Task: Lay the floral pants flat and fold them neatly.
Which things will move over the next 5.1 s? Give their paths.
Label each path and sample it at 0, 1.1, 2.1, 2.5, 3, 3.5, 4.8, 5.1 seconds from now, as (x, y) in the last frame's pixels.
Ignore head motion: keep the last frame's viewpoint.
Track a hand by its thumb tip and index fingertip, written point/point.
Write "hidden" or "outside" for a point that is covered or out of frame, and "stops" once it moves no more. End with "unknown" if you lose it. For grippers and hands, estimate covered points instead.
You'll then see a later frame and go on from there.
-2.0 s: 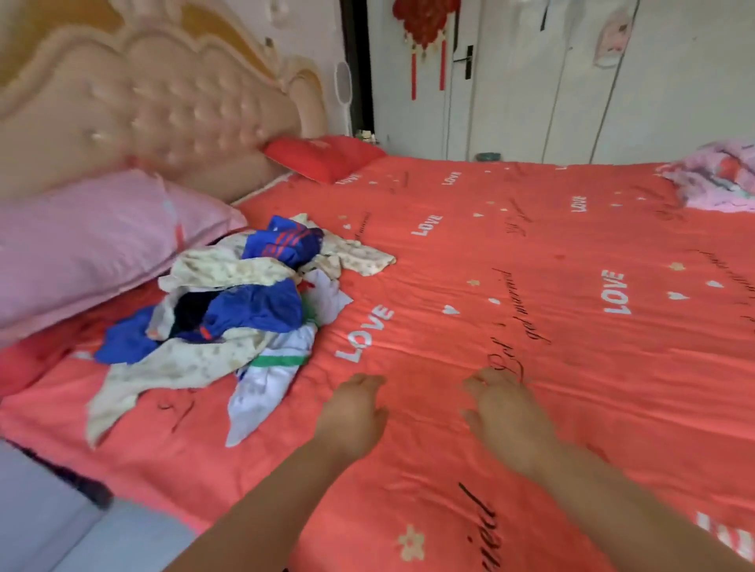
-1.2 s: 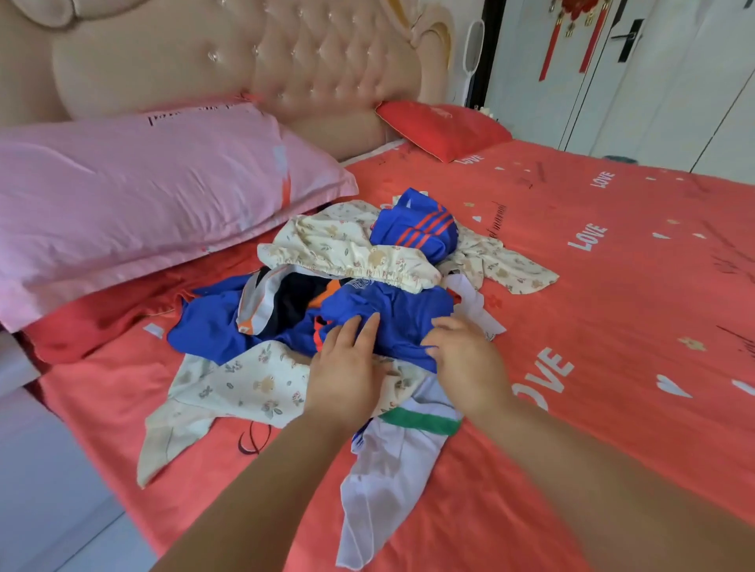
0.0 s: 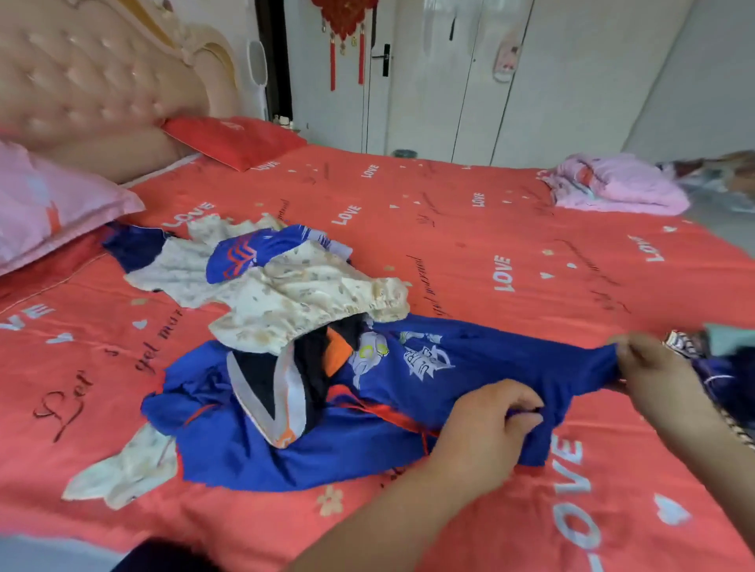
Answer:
cream floral pants: (301, 301) (372, 284) (586, 343) (703, 319) (557, 417) (553, 410) (497, 372) (497, 372)
blue jersey with white logo and red trim: (401, 389) (302, 426) (302, 426) (302, 426) (353, 459) (286, 397) (249, 335) (189, 370)
blue sports garment with red stripes: (260, 251) (260, 251) (260, 251) (260, 251) (260, 251) (260, 251) (340, 271) (302, 295)
black shorts with white trim: (287, 377) (287, 377) (287, 377) (287, 377) (287, 377) (330, 321) (229, 268) (104, 285)
cream floral garment: (124, 469) (124, 469) (124, 469) (124, 469) (124, 469) (124, 469) hidden (233, 387)
left hand: (528, 412)/(535, 405) (451, 294)/(460, 295) (605, 319)/(618, 300) (487, 372)/(488, 344) (469, 464)/(465, 390) (357, 342)/(367, 324) (219, 314)/(230, 296) (148, 340)/(160, 297)
right hand: (616, 353)/(586, 350) (433, 335)/(431, 314) (584, 415)/(554, 366) outside (553, 461)/(562, 399) (532, 429)/(548, 382) (278, 264)/(278, 252) (200, 326)/(217, 288)

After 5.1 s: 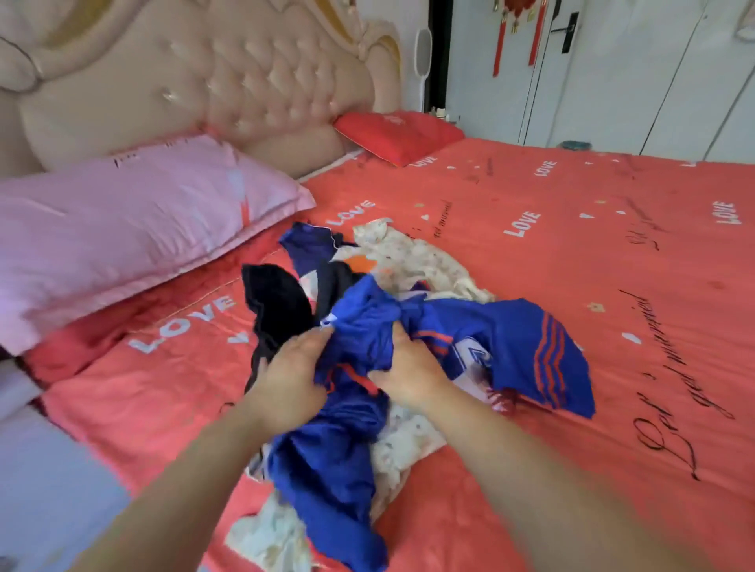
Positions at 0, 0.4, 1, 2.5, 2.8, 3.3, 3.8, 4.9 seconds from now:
blue jersey with white logo and red trim: (342, 401) (310, 391) stops
blue sports garment with red stripes: (495, 342) (446, 330) stops
black shorts with white trim: (281, 313) (222, 394) hidden hidden hidden hidden hidden hidden
cream floral garment: (395, 448) (386, 418) stops
left hand: (317, 386)/(329, 324) (466, 470)/(480, 416) outside (636, 452)/(601, 440) outside outside/(584, 524) outside outside
right hand: (369, 367)/(388, 317) (534, 471)/(523, 426) outside outside outside outside outside unknown

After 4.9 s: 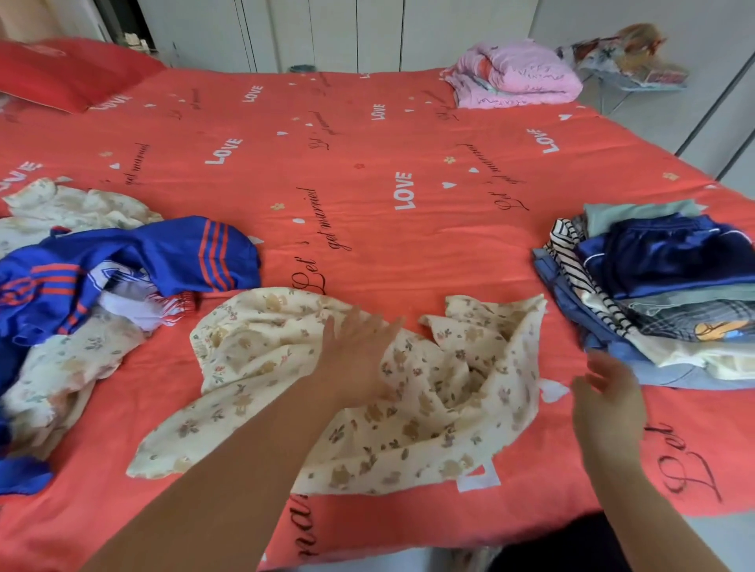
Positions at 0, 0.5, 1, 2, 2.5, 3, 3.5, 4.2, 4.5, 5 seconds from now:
cream floral pants: (366, 401) (334, 358) (357, 382) (317, 351) (332, 366) (334, 369) (345, 358) (343, 348) (346, 339) (376, 353)
left hand: (399, 385)/(397, 310) (243, 316)/(244, 306) (346, 326)/(346, 298) (363, 366)/(382, 361) (394, 494)/(385, 440) (390, 449)/(374, 449) (377, 340)/(384, 336) (344, 253)/(337, 233) (346, 241)/(338, 242) (347, 260)/(345, 270)
right hand: (577, 383)/(585, 353) (481, 397)/(482, 395) (442, 337)/(451, 307) (549, 340)/(541, 335) (572, 406)/(588, 376) (585, 401)/(574, 366) (504, 345)/(505, 333) (434, 263)/(454, 257) (479, 239)/(477, 227) (498, 274)/(514, 265)

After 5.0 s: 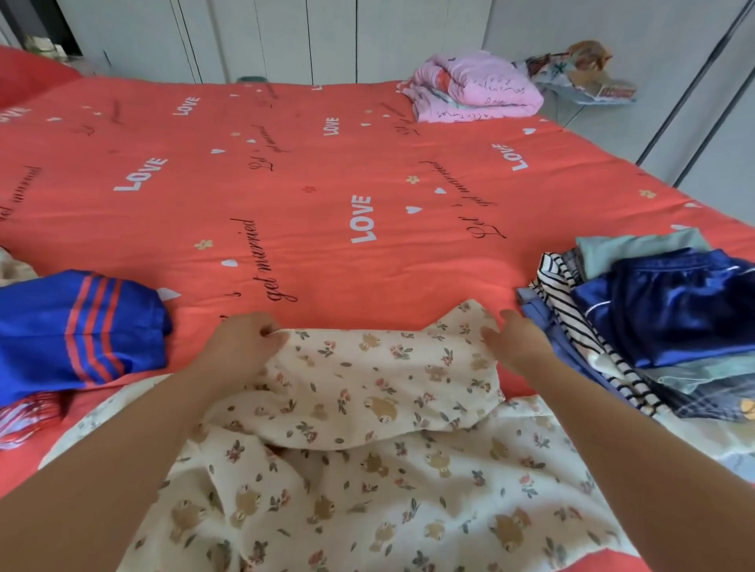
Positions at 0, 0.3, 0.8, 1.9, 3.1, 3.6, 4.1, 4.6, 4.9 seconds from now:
cream floral pants: (330, 454) (326, 431) (341, 449) (281, 507) (173, 501) outside outside (102, 507) (149, 525)
left hand: (284, 327)/(281, 343) (259, 278)/(260, 290) (354, 366)/(357, 316) outside outside outside outside outside/(126, 508) (193, 457)/(202, 454)
right hand: (483, 328)/(500, 314) (483, 294)/(487, 291) (437, 356)/(433, 330) (32, 553)/(5, 526) (34, 492)/(54, 464) outside outside (217, 553)/(213, 500) (317, 453)/(307, 433)

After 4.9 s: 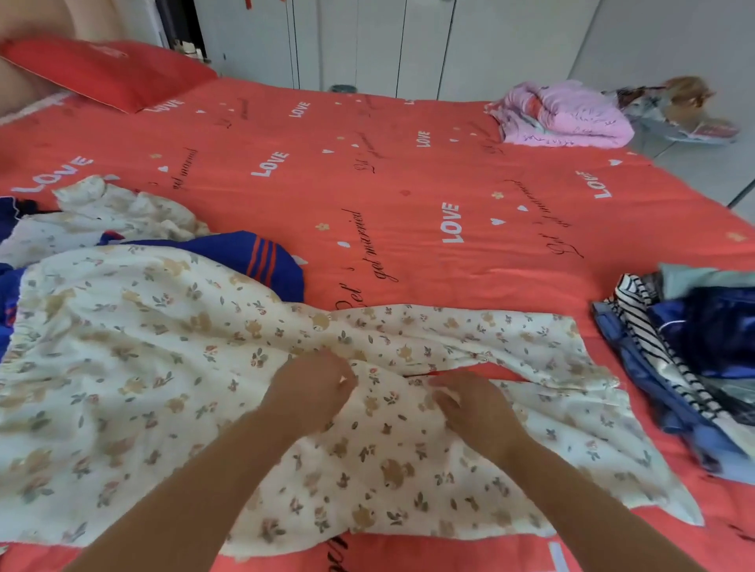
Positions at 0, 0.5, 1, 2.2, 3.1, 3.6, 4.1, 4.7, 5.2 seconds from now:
cream floral pants: (319, 407) (351, 384) (365, 368) (373, 436) (367, 446) (307, 433) (265, 446) (226, 439) (209, 448)
left hand: (355, 367)/(352, 370) (346, 316)/(345, 309) (353, 239)/(353, 234) (474, 414)/(478, 383) (357, 432)/(338, 377) (153, 448)/(184, 436) (124, 414)/(121, 383) outside outside
right hand: (434, 386)/(423, 374) (513, 319)/(496, 305) (563, 271)/(564, 268) (607, 413)/(588, 381) (465, 426)/(458, 383) (270, 484)/(259, 432) (176, 507)/(186, 454) (178, 505)/(148, 497) (153, 476)/(125, 446)

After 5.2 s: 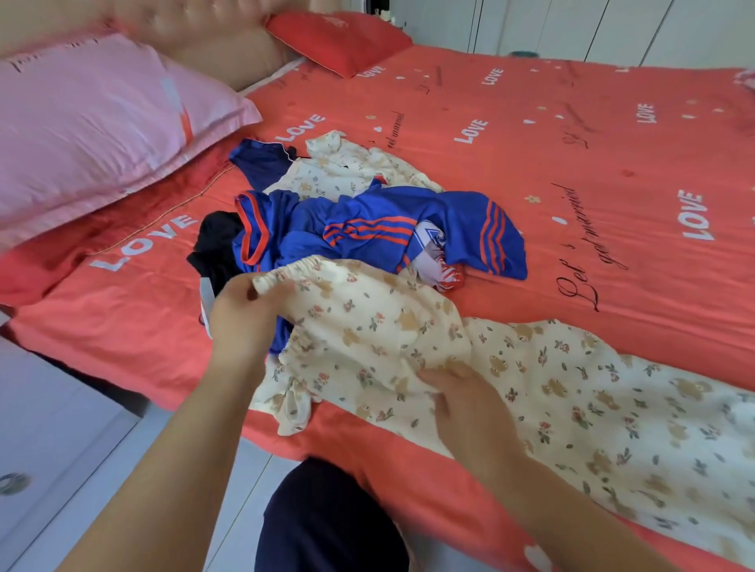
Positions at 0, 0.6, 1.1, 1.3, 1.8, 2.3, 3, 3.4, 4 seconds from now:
cream floral pants: (495, 377) (503, 384) (497, 383) (501, 382) (653, 452) (717, 460) outside outside outside
left hand: (284, 285)/(278, 292) (346, 323)/(323, 331) (291, 288)/(289, 283) (294, 294)/(298, 291) (670, 346)/(637, 290) (485, 377)/(444, 355) outside outside outside/(740, 291)
right hand: (436, 386)/(412, 355) (453, 415)/(435, 405) (400, 422)/(396, 382) (419, 428)/(413, 399) (721, 330)/(658, 322) (643, 460)/(627, 418) outside outside outside

